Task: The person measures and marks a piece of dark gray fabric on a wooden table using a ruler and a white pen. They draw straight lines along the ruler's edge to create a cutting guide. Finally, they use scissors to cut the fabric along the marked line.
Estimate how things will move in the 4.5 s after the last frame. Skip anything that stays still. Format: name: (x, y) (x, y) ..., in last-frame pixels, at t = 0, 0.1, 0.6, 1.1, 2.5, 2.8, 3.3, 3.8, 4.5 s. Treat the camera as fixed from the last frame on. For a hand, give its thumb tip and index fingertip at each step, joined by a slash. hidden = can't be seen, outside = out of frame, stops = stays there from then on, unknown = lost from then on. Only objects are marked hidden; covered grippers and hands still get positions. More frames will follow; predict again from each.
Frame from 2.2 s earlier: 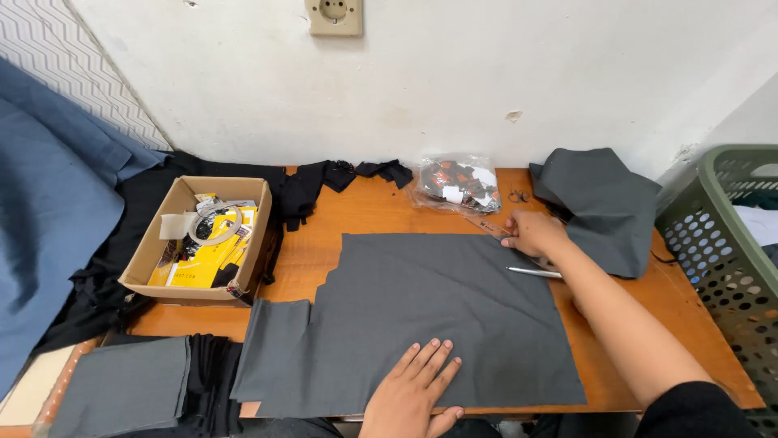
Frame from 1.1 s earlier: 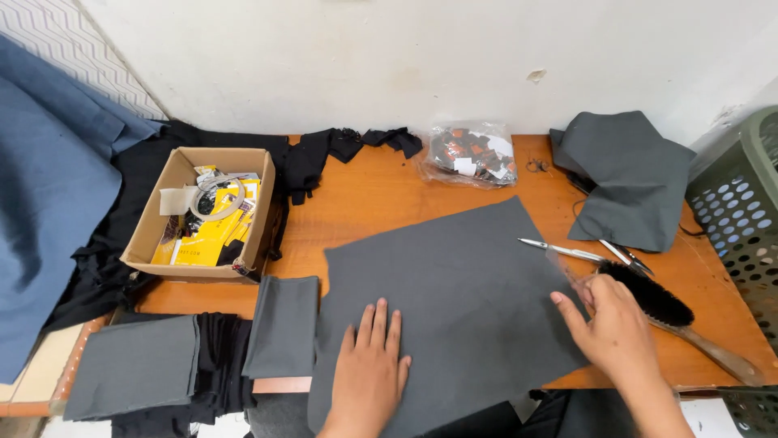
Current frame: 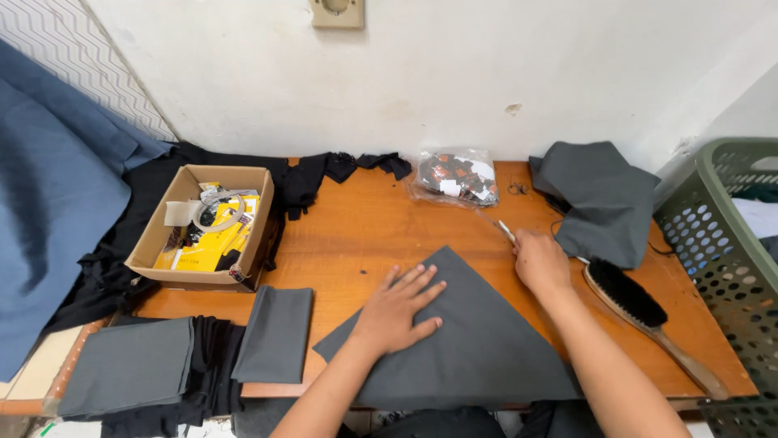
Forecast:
large dark gray fabric sheet: (447, 350) (449, 337) (428, 278) (446, 298) (436, 285) stops
clear plastic ruler: (523, 245) (527, 244) (552, 328) (590, 347) (603, 353) (604, 349) (601, 347) (602, 351) outside
white pen: (523, 245) (526, 239) (561, 298) (589, 319) (585, 345) (586, 342) (580, 339) (583, 341) (367, 412)
small folded gray fabric: (275, 335) (275, 335) (275, 335) (275, 335) (292, 308) (296, 307) (62, 310) (160, 305) (160, 305)
left hand: (441, 322)/(445, 286) (424, 294)/(425, 260) (396, 289)/(377, 249) (378, 317)/(364, 278) (282, 318)/(247, 293) (280, 316)/(271, 291) (48, 317)/outside (193, 345)/(170, 322) (351, 416)/(355, 414)
right hand: (517, 250)/(522, 255) (529, 251)/(532, 251) (528, 334)/(558, 346) (553, 360)/(597, 369) (587, 357)/(611, 374) (583, 355)/(609, 375) (583, 351)/(610, 373) (589, 356)/(608, 371) outside

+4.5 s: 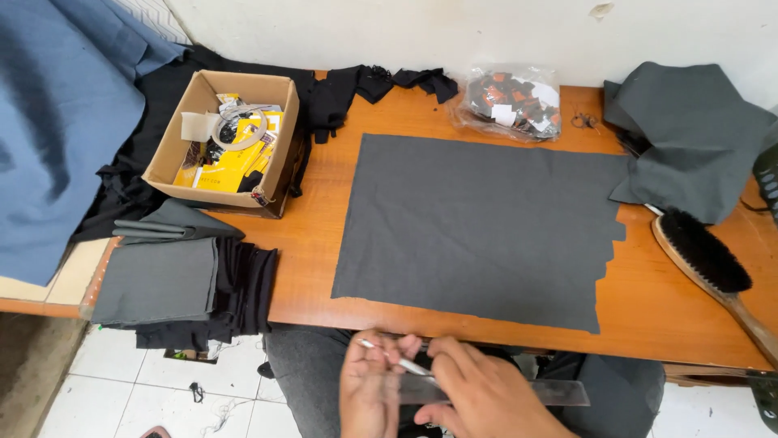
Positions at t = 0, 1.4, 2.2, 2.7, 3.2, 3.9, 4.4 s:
clear plastic ruler: (477, 392) (438, 300) (441, 310) (435, 314) (432, 315) (443, 314) (439, 314)
white pen: (411, 366) (272, 347) (281, 351) hidden hidden hidden hidden
left hand: (377, 350)/(382, 348) (362, 323)/(348, 285) (358, 319)/(346, 300) (353, 321)/(343, 302) (350, 324)/(339, 302) (352, 324)/(351, 303) (351, 323)/(346, 303)
right hand: (414, 419)/(443, 381) (547, 333)/(537, 321) (544, 338)/(543, 328) (540, 336)/(538, 328) (545, 332)/(547, 323) stops

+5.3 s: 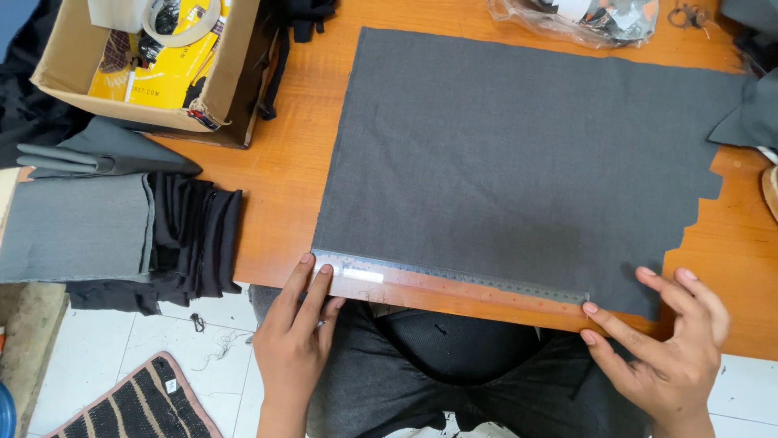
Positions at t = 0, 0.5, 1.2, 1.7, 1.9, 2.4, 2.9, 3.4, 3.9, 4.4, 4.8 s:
white pen: hidden hidden hidden hidden hidden (260, 346) (273, 347) (287, 348) (301, 349) (298, 369) (297, 365)
left hand: (334, 294)/(327, 270) (336, 294)/(328, 270) (334, 293)/(331, 268) (360, 314)/(335, 266) (364, 314)/(349, 267) (372, 306)/(355, 269) (351, 293)/(354, 270) (351, 294)/(353, 269) (362, 309)/(363, 268) (384, 349)/(414, 285) (371, 351)/(413, 283)
right hand: (588, 322)/(592, 305) (588, 319)/(591, 308) (586, 324)/(596, 308) (590, 322)/(595, 312) (590, 321)/(597, 313) (594, 321)/(597, 317) (593, 316)/(598, 315) (592, 318)/(600, 314) (594, 318)/(600, 315) (615, 387)/(607, 348) (387, 378)/(398, 375)

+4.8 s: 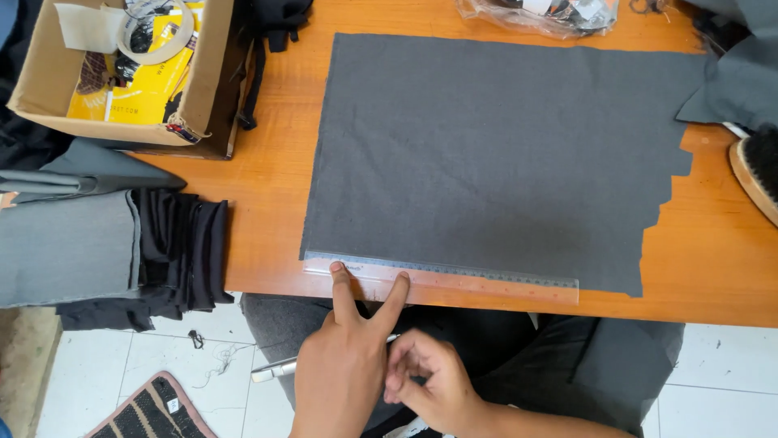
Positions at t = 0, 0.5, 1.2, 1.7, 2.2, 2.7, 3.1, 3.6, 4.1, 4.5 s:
white pen: (292, 366) (288, 364) (608, 372) (640, 301) (651, 298) (652, 298) (653, 299) (682, 327) (720, 290) (487, 264)
left hand: (365, 348)/(400, 278) (366, 341)/(399, 278) (426, 368)/(395, 273) (412, 352)/(394, 274) (418, 348)/(396, 277) (443, 366)/(404, 271) (459, 361)/(450, 281) (457, 371)/(446, 282) (450, 370)/(441, 278) (444, 367)/(436, 281)
right hand: (381, 372)/(393, 369) (380, 348)/(380, 340) (676, 357)/(698, 329) (574, 303)/(572, 282) (577, 296)/(585, 280) (579, 297)/(583, 282) (581, 300)/(584, 284) (710, 320)/(721, 287) (736, 276)/(682, 265) (399, 270)/(399, 253)

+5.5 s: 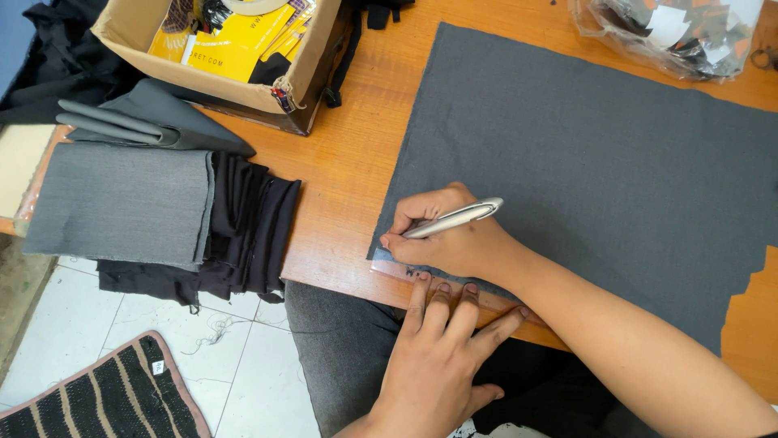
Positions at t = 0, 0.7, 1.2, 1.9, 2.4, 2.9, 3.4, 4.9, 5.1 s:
white pen: (447, 221) (452, 223) (446, 223) (459, 228) (478, 232) (484, 238) (429, 218) (745, 378) (742, 377)
left hand: (498, 397)/(525, 306) (498, 400)/(526, 306) (497, 398)/(525, 307) (495, 398)/(522, 310) (491, 397)/(525, 309) (512, 408)/(497, 304) (510, 409)/(497, 311) (512, 375)/(520, 312) (509, 377)/(523, 311)
right hand: (386, 242)/(400, 251) (390, 245)/(405, 253) (384, 242)/(396, 252) (402, 250)/(420, 262) (424, 257)/(443, 270) (426, 261)/(450, 274) (381, 245)/(411, 255) (649, 344)/(700, 331) (646, 343)/(699, 332)

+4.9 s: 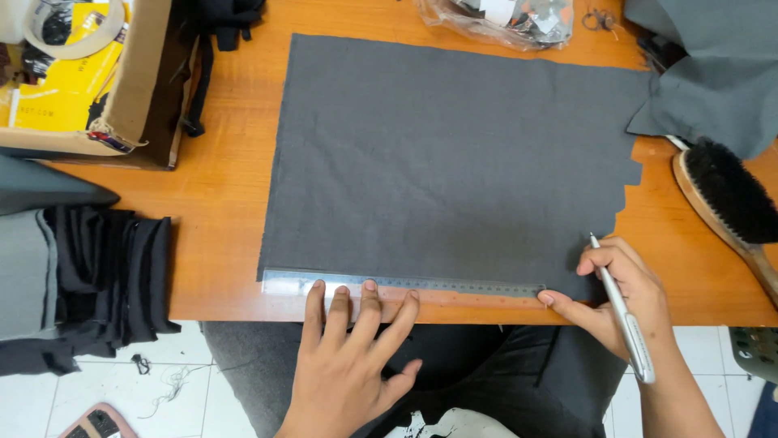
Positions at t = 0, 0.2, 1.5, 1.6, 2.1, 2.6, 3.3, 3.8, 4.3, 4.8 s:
white pen: (621, 309) (620, 308) (616, 310) (617, 311) (656, 250) (438, 239) (372, 239) (391, 238) (444, 243) (531, 253)
left hand: (419, 358)/(408, 297) (417, 361)/(409, 296) (452, 386)/(447, 293) (453, 394)/(447, 292) (457, 387)/(446, 293) (418, 337)/(441, 298) (410, 323)/(430, 297) (415, 332)/(436, 294) (422, 342)/(439, 296) (434, 381)/(439, 294)
right hand: (545, 298)/(582, 276) (543, 297)/(582, 277) (540, 295)/(581, 281) (542, 296)/(582, 281) (610, 219)/(556, 221) (384, 261)/(386, 259) (328, 268)/(337, 275) (349, 268)/(361, 277) (394, 273)/(413, 280) (474, 276)/(496, 283)

